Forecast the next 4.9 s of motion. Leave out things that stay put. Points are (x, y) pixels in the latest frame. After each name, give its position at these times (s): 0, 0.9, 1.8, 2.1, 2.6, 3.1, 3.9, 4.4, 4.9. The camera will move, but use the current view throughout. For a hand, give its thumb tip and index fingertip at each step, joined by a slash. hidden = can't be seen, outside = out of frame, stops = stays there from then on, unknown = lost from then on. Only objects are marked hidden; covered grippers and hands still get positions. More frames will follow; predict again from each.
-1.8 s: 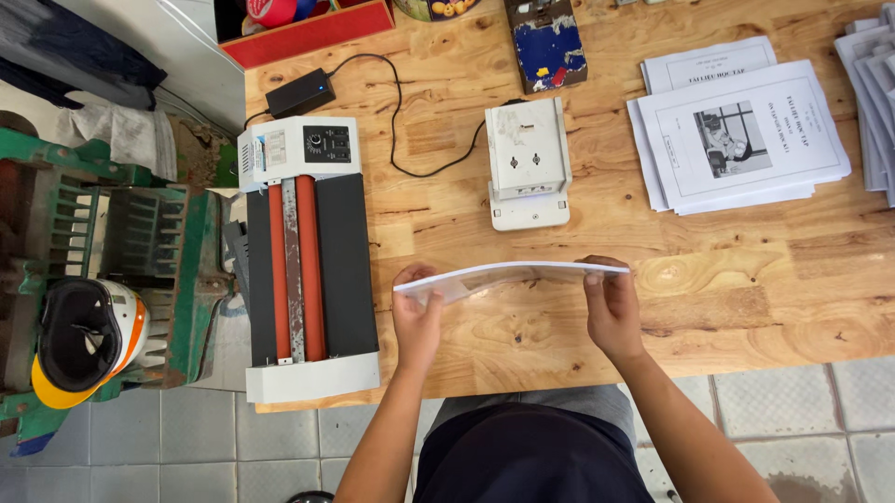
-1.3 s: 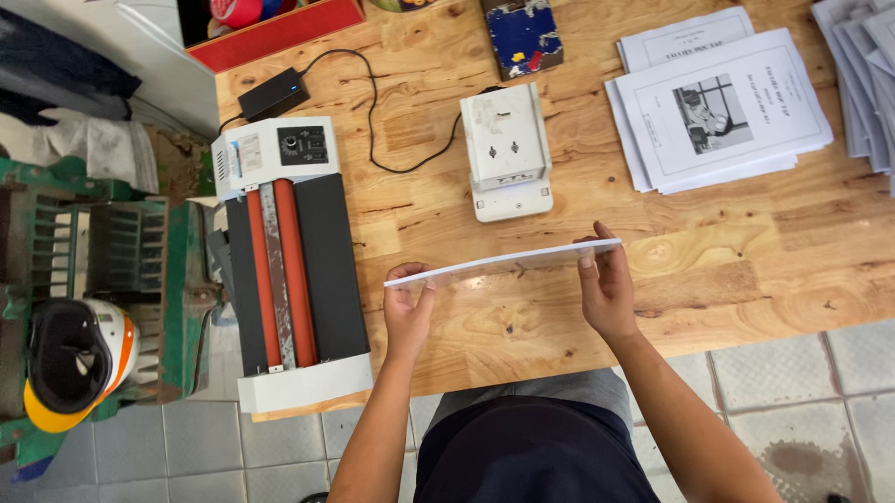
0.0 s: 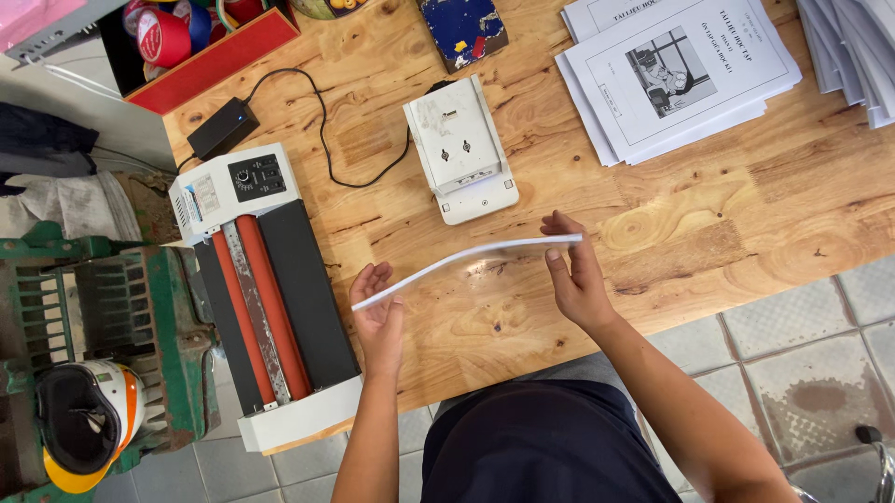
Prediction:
printed booklet with clear cover: (467, 256) (468, 263) (467, 266) (473, 265) (479, 235) (464, 194) (421, 226) (415, 212) (442, 211)
left hand: (397, 296)/(375, 273) (409, 290)/(395, 281) (407, 294)/(403, 286) (409, 291)/(406, 283) (423, 258)/(425, 260) (417, 225)/(418, 232) (382, 257)/(384, 263) (372, 240)/(374, 246) (401, 247)/(403, 256)
right hand: (550, 252)/(555, 217) (552, 244)/(574, 197) (552, 243)/(572, 197) (557, 246)/(551, 238) (551, 208)/(549, 214) (545, 171)/(543, 177) (514, 234)/(522, 204) (508, 219)/(518, 200) (512, 210)/(515, 207)

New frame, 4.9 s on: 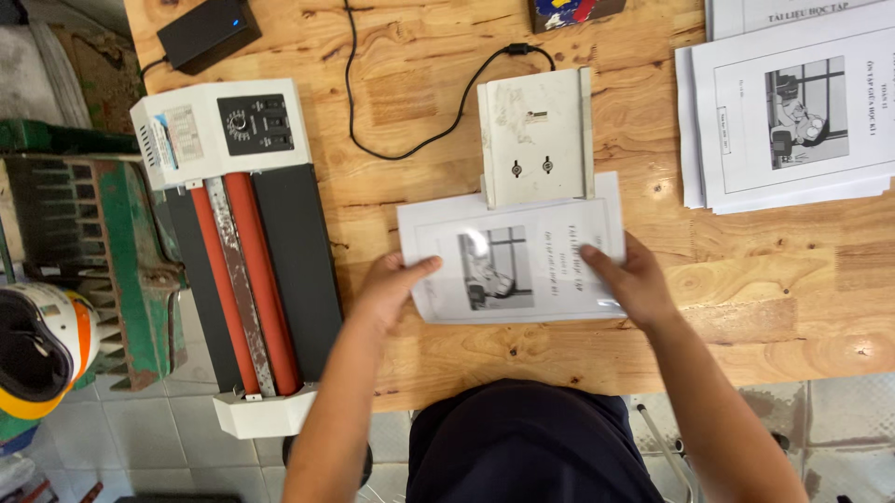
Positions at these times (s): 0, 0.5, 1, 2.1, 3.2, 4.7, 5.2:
printed booklet with clear cover: (513, 254) (599, 229) (598, 233) outside outside stops
printed paper booklet: (807, 112) (807, 112) (807, 112) (807, 112) (893, 150) (760, 197) (745, 195)
left hand: (441, 259)/(438, 261) (513, 231)/(459, 195) (512, 234)/(465, 200) (762, 284)/(755, 260) (790, 177)/(744, 148) (729, 226)/(714, 207) (698, 249)/(710, 223)
right hand: (585, 251)/(584, 238) (677, 228)/(673, 210) (672, 231)/(670, 216) outside outside unknown

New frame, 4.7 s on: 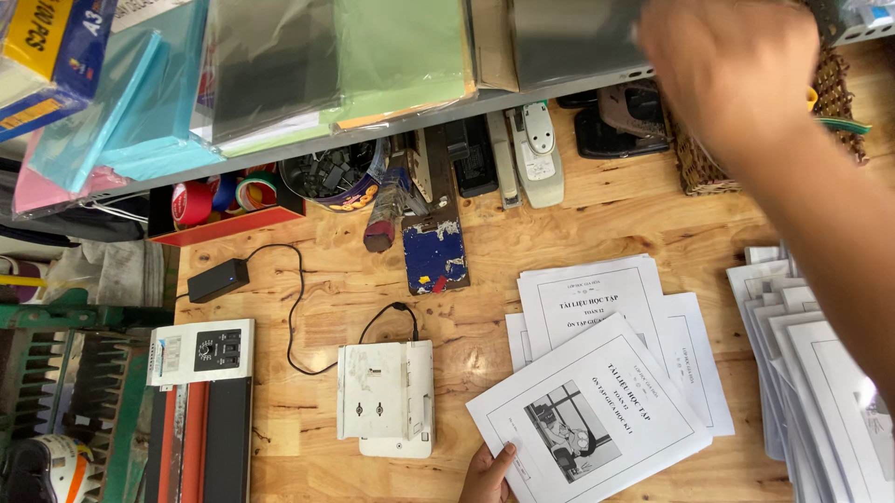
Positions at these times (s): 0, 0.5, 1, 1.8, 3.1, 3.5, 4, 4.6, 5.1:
printed paper booklet: (587, 416) (563, 411) (531, 436) outside (389, 497) (392, 469) (381, 474) outside outside
clear plastic cover sheet: hidden (581, 413) (527, 463) outside outside outside outside outside outside
left hand: (511, 444)/(517, 423) (471, 462)/(503, 439) (454, 491)/(459, 474) outside outside outside outside outside outside

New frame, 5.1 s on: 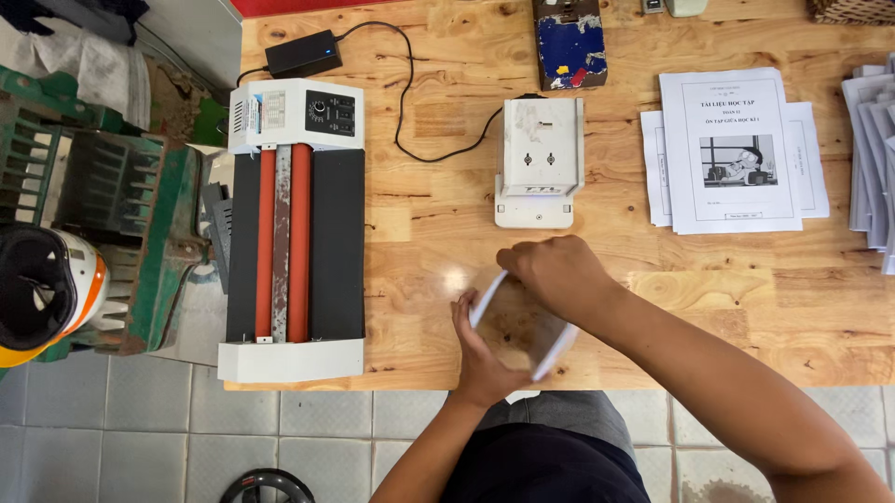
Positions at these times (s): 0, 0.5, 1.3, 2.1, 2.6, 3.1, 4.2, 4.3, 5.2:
printed paper booklet: (523, 300) (557, 284) (518, 296) (557, 280) (540, 283) (536, 284) (540, 285) (539, 284) (533, 246)
clear plastic cover sheet: (523, 300) (557, 284) (518, 296) (557, 280) (540, 283) (536, 284) (540, 285) (539, 284) (533, 246)
left hand: (545, 363)/(458, 299) (499, 303)/(491, 281) (595, 342)/(607, 287) (464, 274)/(467, 267) (476, 292)/(462, 272) (471, 291)/(460, 280) (470, 286)/(468, 278) (468, 284)/(467, 275) (477, 230)/(469, 237)
right hand: (526, 278)/(517, 265) (591, 310)/(602, 286) (563, 311)/(558, 295) (647, 298)/(646, 286) (621, 296)/(638, 266) (621, 293)/(661, 256) (621, 295)/(619, 286) (620, 292)/(618, 283) (607, 239)/(601, 239)

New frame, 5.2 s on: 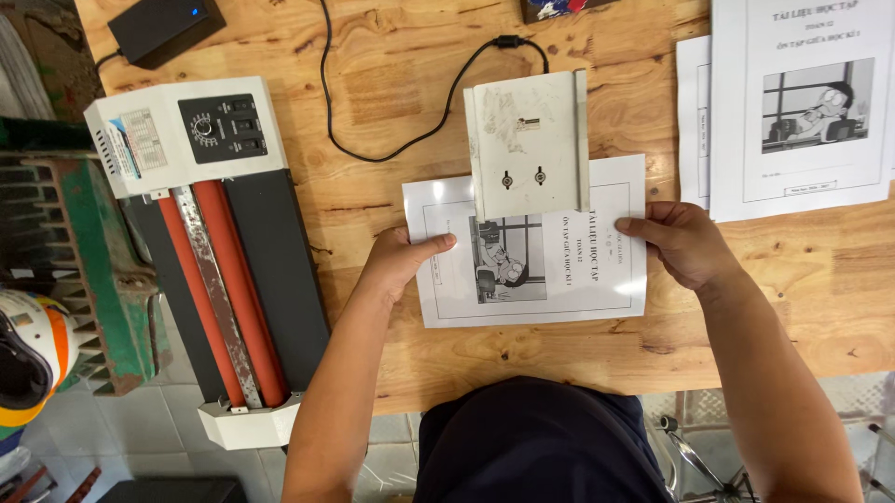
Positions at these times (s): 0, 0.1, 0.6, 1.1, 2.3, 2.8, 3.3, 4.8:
printed booklet with clear cover: hidden hidden hidden hidden hidden hidden (642, 281) outside
printed paper booklet: (527, 245) (529, 244) (507, 248) (471, 254) (589, 251) (587, 240) (642, 281) outside
printed paper booklet: (808, 95) (808, 95) (808, 95) (808, 95) (808, 95) (808, 95) (808, 95) (854, 81)
clear plastic cover sheet: (527, 245) (528, 242) (504, 246) (460, 254) (595, 255) (597, 248) (665, 294) outside
left hand: (453, 240)/(445, 237) (452, 237)/(444, 235) (435, 251)/(429, 244) (395, 246)/(389, 243) (511, 263)/(440, 224) (506, 273)/(462, 237) (503, 311)/(478, 283) (746, 164)/(698, 152)
right hand: (626, 224)/(618, 217) (625, 221)/(616, 214) (600, 264)/(597, 231) (549, 278)/(543, 266) (666, 261)/(660, 247) (667, 246)/(660, 234) (739, 300)/(729, 287) (888, 154)/outside

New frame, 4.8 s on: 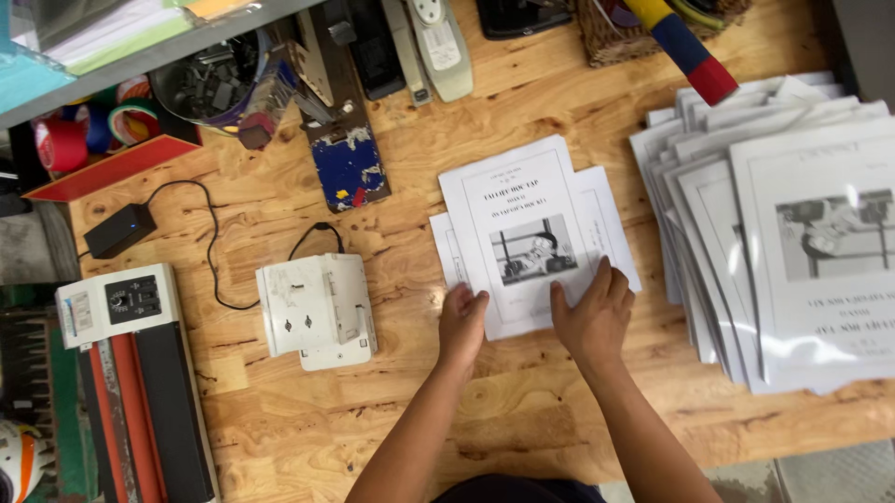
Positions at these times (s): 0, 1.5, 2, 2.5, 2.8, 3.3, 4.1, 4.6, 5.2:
printed paper booklet: (523, 238) (520, 275) (522, 274) (519, 276) (520, 276) (511, 279) (517, 305) (505, 334) (402, 431)
clear plastic cover sheet: hidden outside outside outside outside (506, 274) (517, 313) (499, 346) (387, 439)
left hand: (482, 295)/(465, 285) (461, 288)/(472, 273) (463, 285)/(477, 272) (461, 289)/(476, 277) (445, 284)/(476, 274) (427, 293)/(470, 282) (466, 353)/(464, 328) (437, 404)/(436, 380) (316, 459)/(324, 446)
right hand: (561, 285)/(608, 256) outside outside outside (524, 119)/(510, 101) (566, 321)/(574, 313) (596, 378)/(579, 357) (520, 406)/(523, 389) (454, 440)/(474, 407)

